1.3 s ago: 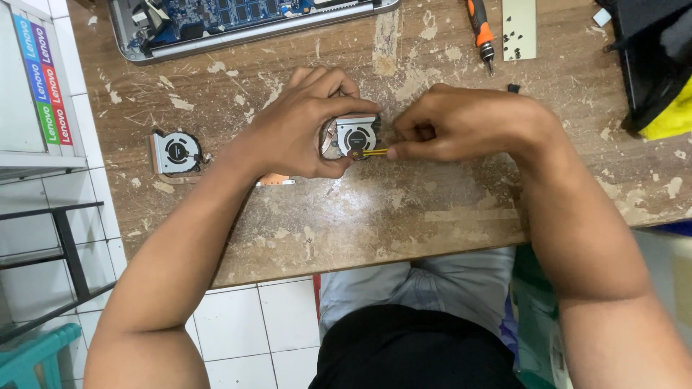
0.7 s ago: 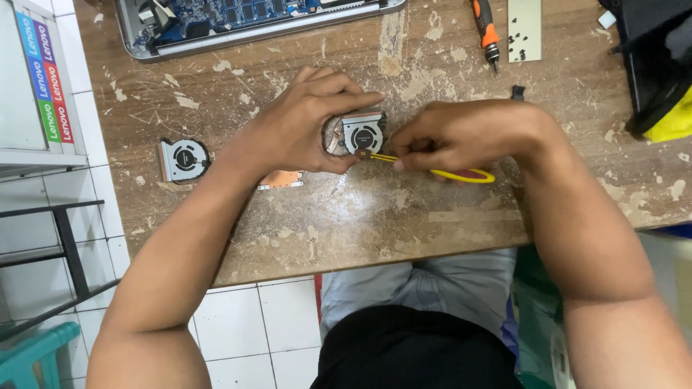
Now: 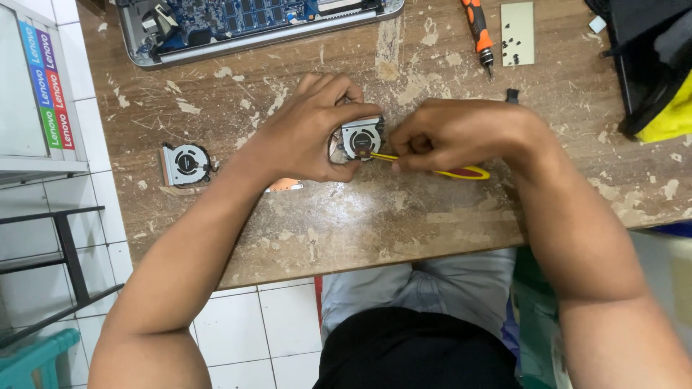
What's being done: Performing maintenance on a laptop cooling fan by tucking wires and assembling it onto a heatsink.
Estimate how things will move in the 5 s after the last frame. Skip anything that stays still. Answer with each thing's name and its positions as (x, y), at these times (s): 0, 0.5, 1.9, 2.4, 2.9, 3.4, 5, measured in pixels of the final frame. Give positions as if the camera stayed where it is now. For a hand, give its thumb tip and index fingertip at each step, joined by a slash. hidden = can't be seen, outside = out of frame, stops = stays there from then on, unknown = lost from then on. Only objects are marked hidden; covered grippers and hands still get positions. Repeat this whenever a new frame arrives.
small yellow-handled brush: (435, 170) (396, 135) (406, 114) (396, 111) (414, 107) (403, 111) (407, 109)
left hand: (356, 172)/(380, 112) (358, 173)/(380, 112) (356, 170)/(380, 114) (354, 171)/(377, 114) (358, 171)/(379, 110) (357, 172)/(380, 109) (318, 365)/(316, 375)
right hand: (397, 173)/(429, 169) (399, 150)/(429, 148) (389, 125)/(412, 125) (377, 117)/(393, 114) (393, 117)/(411, 121) (413, 113)/(428, 118) (395, 119)/(416, 118)

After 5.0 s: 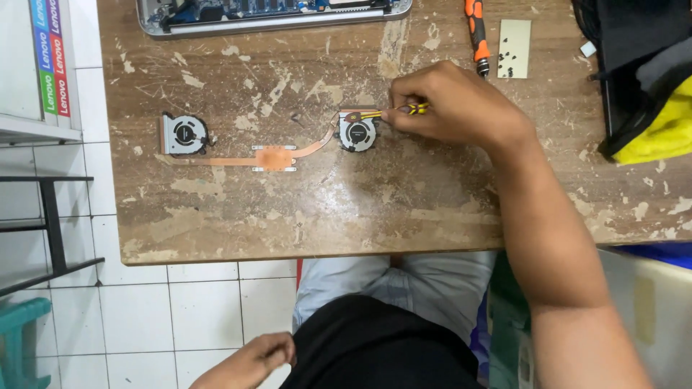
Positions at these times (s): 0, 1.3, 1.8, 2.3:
right hand: (392, 118)/(412, 119) (401, 112)/(417, 113) stops

